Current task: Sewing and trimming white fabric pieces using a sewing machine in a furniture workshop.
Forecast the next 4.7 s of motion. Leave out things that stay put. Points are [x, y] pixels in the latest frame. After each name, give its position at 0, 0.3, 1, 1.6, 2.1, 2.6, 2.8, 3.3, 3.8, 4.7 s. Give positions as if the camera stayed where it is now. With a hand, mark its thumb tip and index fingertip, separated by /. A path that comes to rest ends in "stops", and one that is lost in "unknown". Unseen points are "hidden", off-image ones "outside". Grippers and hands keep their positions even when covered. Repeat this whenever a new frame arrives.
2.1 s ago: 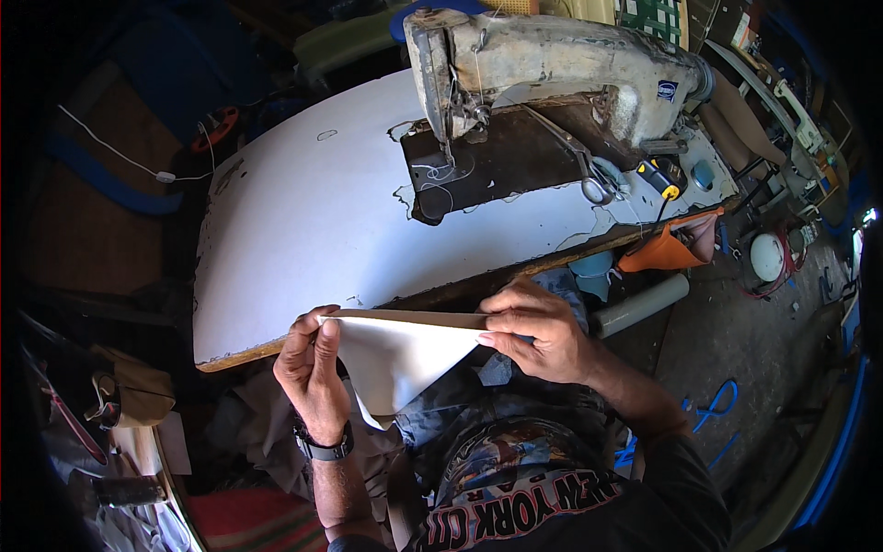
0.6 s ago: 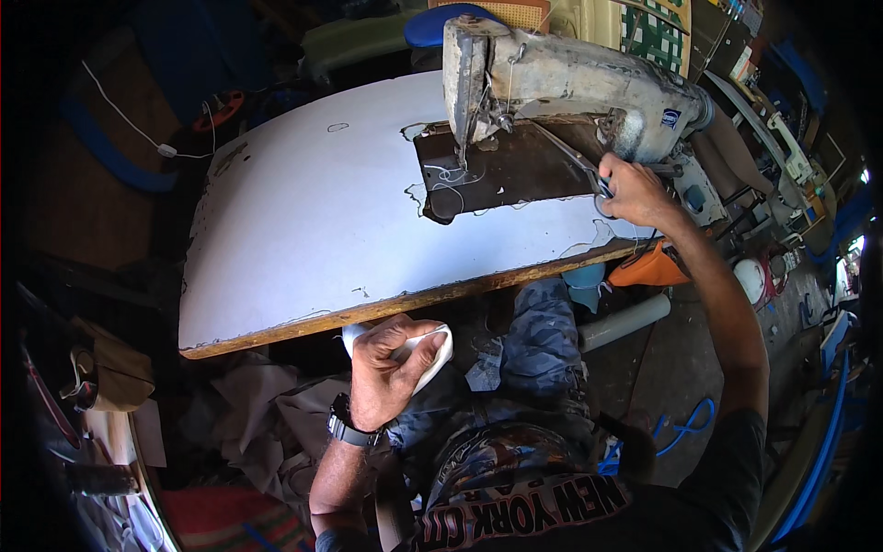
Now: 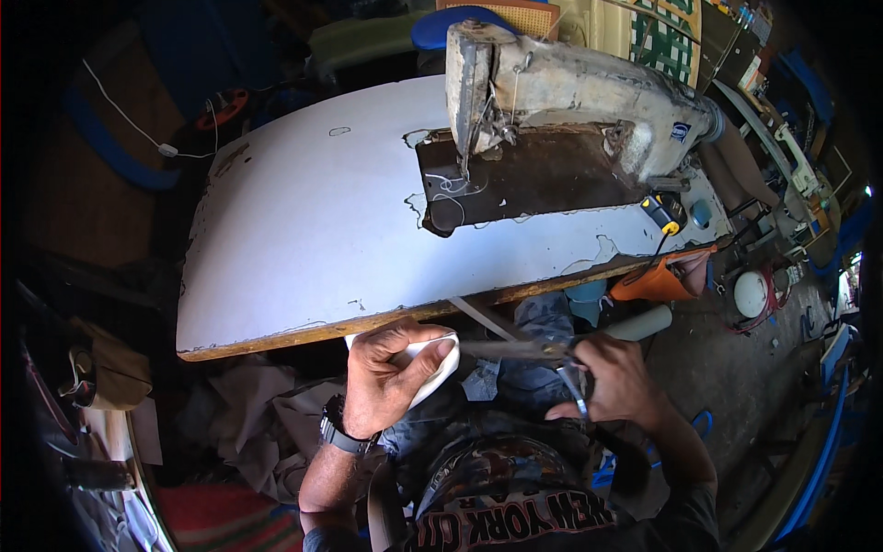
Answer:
large white fabric sheet: [433, 366] [442, 381] [423, 388] [429, 382] [426, 430] [363, 301] [297, 181] [298, 223] [275, 244] [313, 245]
large metal scissors: [538, 351] [509, 356] [598, 223] [591, 207] stops
left hand: [444, 349]/[446, 334] [454, 367]/[457, 350] [535, 459]/[564, 430] [394, 333]/[387, 316] [375, 438]/[360, 423] [93, 295]/[98, 282] [124, 211]/[111, 197] [265, 233]/[242, 215] [150, 508]/[146, 504] unknown
right hand: [547, 417]/[577, 360] [526, 419]/[551, 358] [596, 265]/[628, 254] [482, 337]/[480, 319] [495, 426]/[481, 407] [445, 189]/[441, 195] [378, 84]/[361, 47] [398, 242]/[401, 203] [398, 217]/[401, 198] [398, 231]/[391, 208]

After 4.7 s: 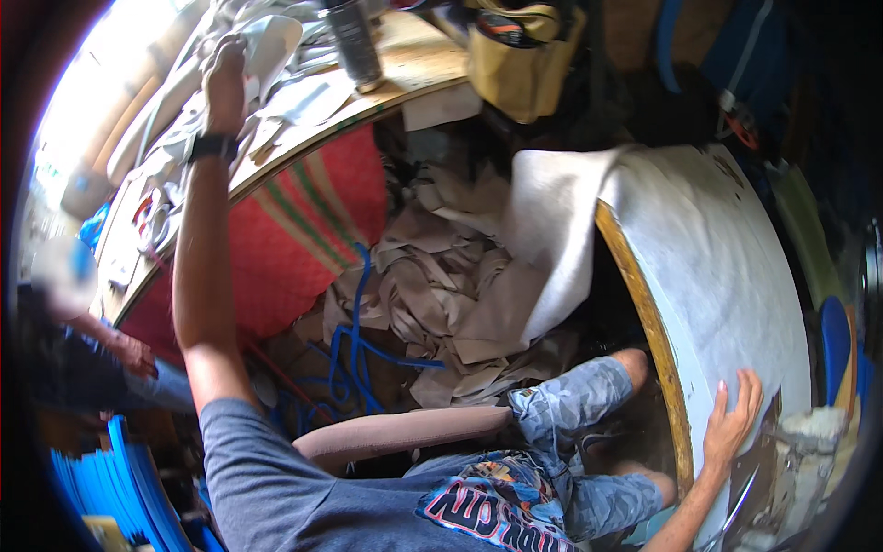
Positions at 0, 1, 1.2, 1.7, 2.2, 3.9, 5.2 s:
small white fabric piece: [269, 48] [566, 426] [573, 430] [626, 398] [554, 413] [564, 412] [571, 418]
left hand: [227, 63]/[231, 52] [515, 430]/[525, 425] [547, 422]/[555, 418] [592, 419]/[597, 407] [547, 398]/[543, 391] [562, 400]/[559, 390] [559, 410]/[564, 399]
right hand: [723, 382]/[737, 370] [534, 455]/[540, 450] [543, 451]/[548, 453] [603, 441]/[617, 431] [567, 423]/[566, 430] [583, 417]/[585, 426] [581, 435]/[588, 436]

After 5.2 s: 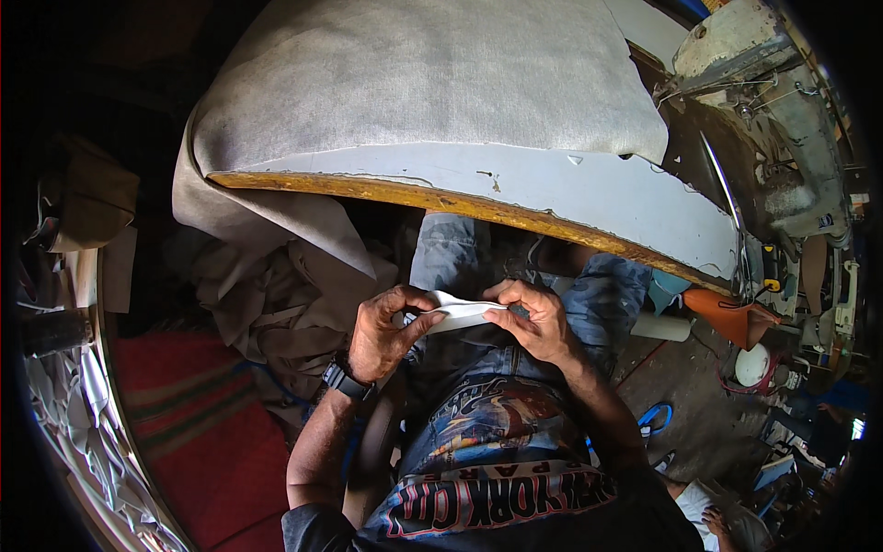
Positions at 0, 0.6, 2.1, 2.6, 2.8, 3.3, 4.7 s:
small white fabric piece: [458, 313] [460, 317] [446, 310] [417, 339] [444, 325] [491, 298] [524, 326]
large metal scissors: [733, 214] [733, 214] [733, 214] [733, 214] [725, 233] [701, 261] [694, 277]
left hand: [438, 320]/[431, 306] [437, 317]/[429, 310] [400, 294]/[408, 293] [426, 297]/[425, 296] [475, 293]/[471, 294] [528, 275]/[530, 271] [607, 312]/[607, 295]
right hand: [486, 316]/[495, 308] [493, 320]/[502, 312] [488, 301]/[487, 308] [709, 284]/[716, 275] [722, 295]/[731, 279] [691, 321]/[701, 308] [669, 346]/[699, 334]

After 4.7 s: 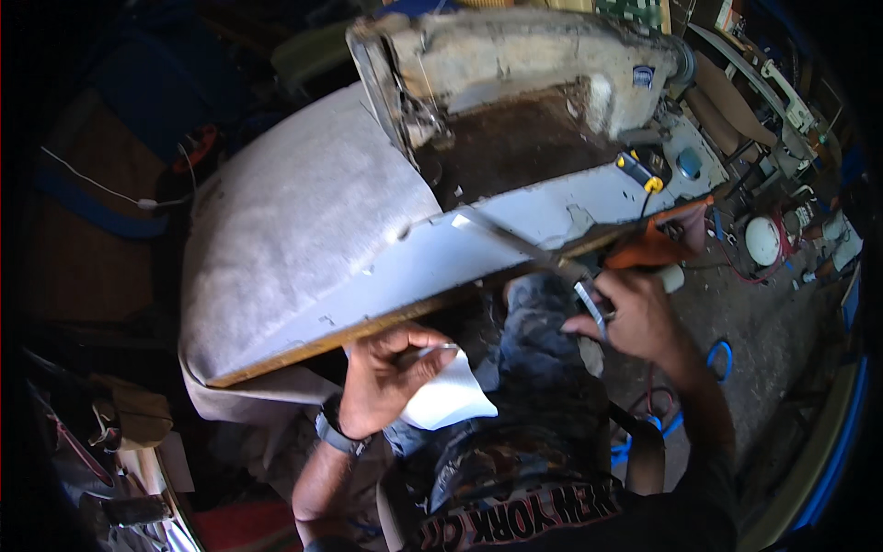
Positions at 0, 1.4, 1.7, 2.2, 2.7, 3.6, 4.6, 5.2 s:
large white fabric sheet: [290, 235] [290, 235] [290, 235] [290, 235] [290, 235] [290, 416] [323, 403] [328, 447]
small white fabric piece: [444, 393] [365, 345] [391, 395] [428, 456] [491, 430] [541, 371] stops
large metal scissors: [555, 262] [570, 167] stops
left hand: [446, 359]/[444, 346] [349, 340]/[346, 327] [427, 349]/[443, 332] [442, 425]/[451, 397] [457, 446]/[476, 432] [316, 439]/[307, 432] [260, 436]/[259, 424] [291, 480]/[293, 475]
right hand: [570, 335]/[601, 300] [382, 367]/[377, 319] [414, 402]/[414, 408] [466, 477]/[465, 477] [500, 415]/[494, 421] [591, 362]/[582, 355] [357, 393]/[379, 389] [366, 438]/[367, 436]

